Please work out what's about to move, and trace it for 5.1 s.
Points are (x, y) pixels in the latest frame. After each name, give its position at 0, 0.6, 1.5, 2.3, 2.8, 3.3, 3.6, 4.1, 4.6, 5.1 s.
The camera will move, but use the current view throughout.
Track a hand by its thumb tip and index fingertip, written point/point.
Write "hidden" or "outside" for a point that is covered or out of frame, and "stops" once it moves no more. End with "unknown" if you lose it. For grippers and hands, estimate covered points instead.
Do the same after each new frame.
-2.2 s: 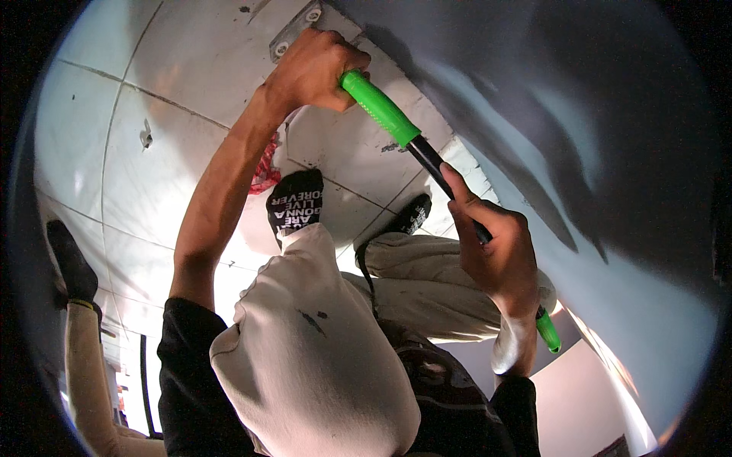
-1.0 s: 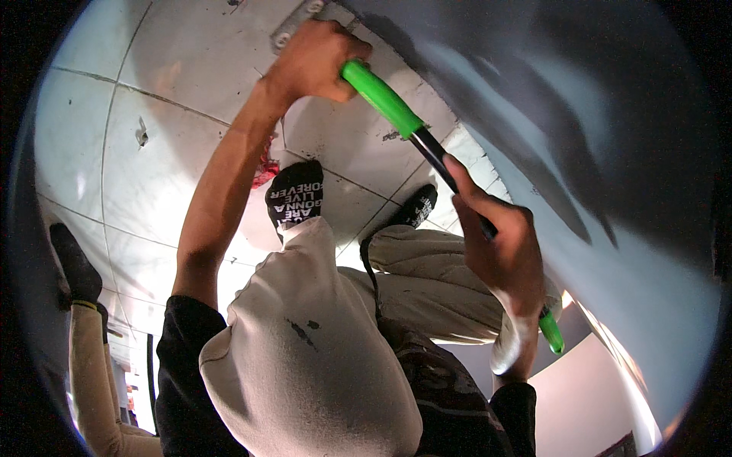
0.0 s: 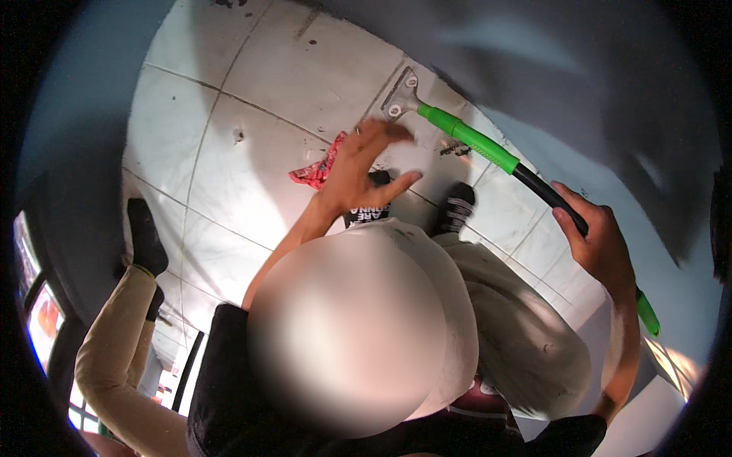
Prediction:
green and black long-handled floor scraper: (515, 168) (435, 144) (449, 182) (437, 194) (426, 180) (417, 178) (450, 178) (430, 141) (385, 101) (363, 58)
crumpled red rag: (319, 168) (342, 158) (223, 231) stops
left hand: (416, 178)/(412, 146) (346, 183)/(348, 159) (265, 210)/(261, 190) (317, 194)/(326, 177) (284, 193)/(290, 181) (272, 183)/(277, 174) (253, 180)/(256, 170) (226, 154)/(224, 138) (198, 145)/(196, 135) (37, 219)/(39, 222)
right hand: (557, 212)/(556, 188) (465, 179)/(468, 181) (496, 213)/(472, 187) (478, 243)/(456, 203) (467, 231)/(449, 194) (468, 236)/(448, 198) (487, 228)/(479, 186) (445, 184)/(447, 181) (420, 133)/(424, 132) (406, 86)/(408, 83)

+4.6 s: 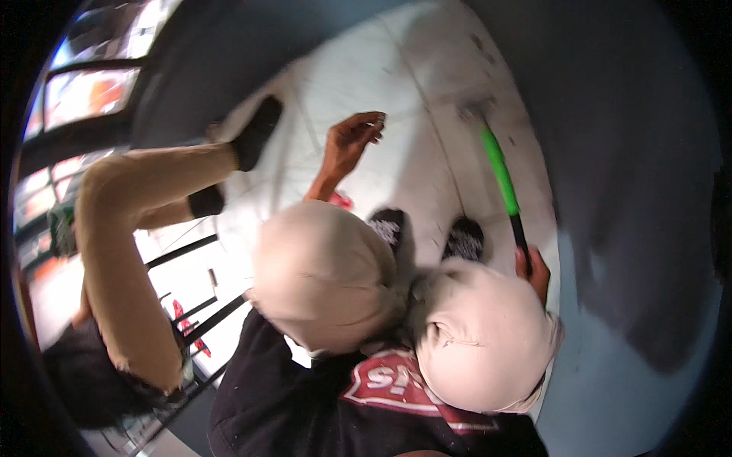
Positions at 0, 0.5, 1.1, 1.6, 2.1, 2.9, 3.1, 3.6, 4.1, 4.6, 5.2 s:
green and black long-handled floor scraper: (514, 214) (524, 176) (524, 191) (523, 207) (535, 280) (526, 246) (537, 276) (546, 244) (540, 260) (521, 229) (531, 247)
left hand: (378, 123)/(379, 113) (172, 13)/(169, 17) (249, 100)/(248, 96) (294, 121)/(289, 106) (511, 240)/(534, 230) (514, 212)/(519, 202) (527, 235)/(525, 229) (528, 205)/(538, 200) (523, 219)/(531, 215) (517, 187)/(519, 180) (517, 211)/(521, 206)
right hand: (518, 253)/(518, 252) (534, 217)/(534, 214) (528, 230)/(525, 231) (525, 246)/(528, 237) (534, 327)/(545, 302) (532, 297)/(543, 265) (539, 319)/(549, 290) (551, 287)/(559, 262) (546, 301)/(551, 281) (522, 285)/(538, 260) (565, 354)/(537, 347)

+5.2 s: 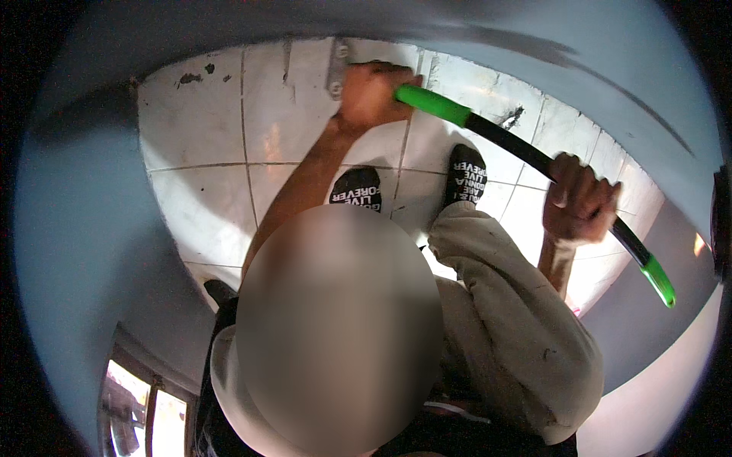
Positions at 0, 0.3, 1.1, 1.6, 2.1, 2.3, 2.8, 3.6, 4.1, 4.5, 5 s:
green and black long-handled floor scraper: (468, 119) (481, 114) (470, 110) (457, 102) (431, 92) (425, 92) (458, 99) (412, 87) (450, 99) (452, 96) (426, 91)
left hand: (416, 92)/(412, 84) (420, 91)/(423, 82) (411, 90)/(409, 79) (397, 88)/(396, 74) (378, 69)/(357, 75) (377, 70)/(354, 75) (399, 79)/(383, 78) (364, 75)/(353, 68) (391, 89)/(388, 75) (391, 85)/(389, 74) (373, 84)/(369, 72)
right hand: (623, 195)/(586, 214) (635, 170)/(608, 204) (639, 174)/(607, 210) (633, 156)/(605, 198) (629, 148)/(593, 187) (625, 146)/(589, 184) (592, 153)/(611, 148) (618, 133)/(583, 184) (667, 200)/(637, 227) (662, 179)/(638, 220) (638, 166)/(604, 193)

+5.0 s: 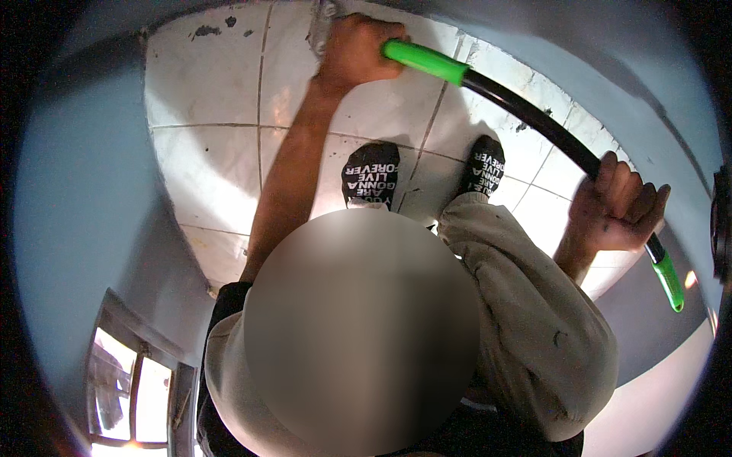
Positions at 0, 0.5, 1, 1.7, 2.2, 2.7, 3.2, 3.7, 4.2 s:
green and black long-handled floor scraper: (465, 77) (443, 64) (459, 72) (466, 77) (458, 70) (458, 76) (487, 84) (465, 74) (473, 71)
left hand: (405, 60)/(404, 46) (388, 47)/(383, 35) (398, 57)/(395, 44) (403, 61)/(398, 48) (397, 55)/(395, 42) (396, 58)/(394, 45) (417, 63)/(413, 48) (398, 60)/(392, 47) (394, 58)/(389, 45)
right hand: (658, 194)/(623, 211) (667, 177)/(641, 199) (656, 181)/(620, 211) (656, 195)/(628, 204) (642, 183)/(618, 198) (641, 184)/(629, 183) (650, 186)/(646, 188) (636, 178)/(645, 160) (658, 176)/(639, 195)

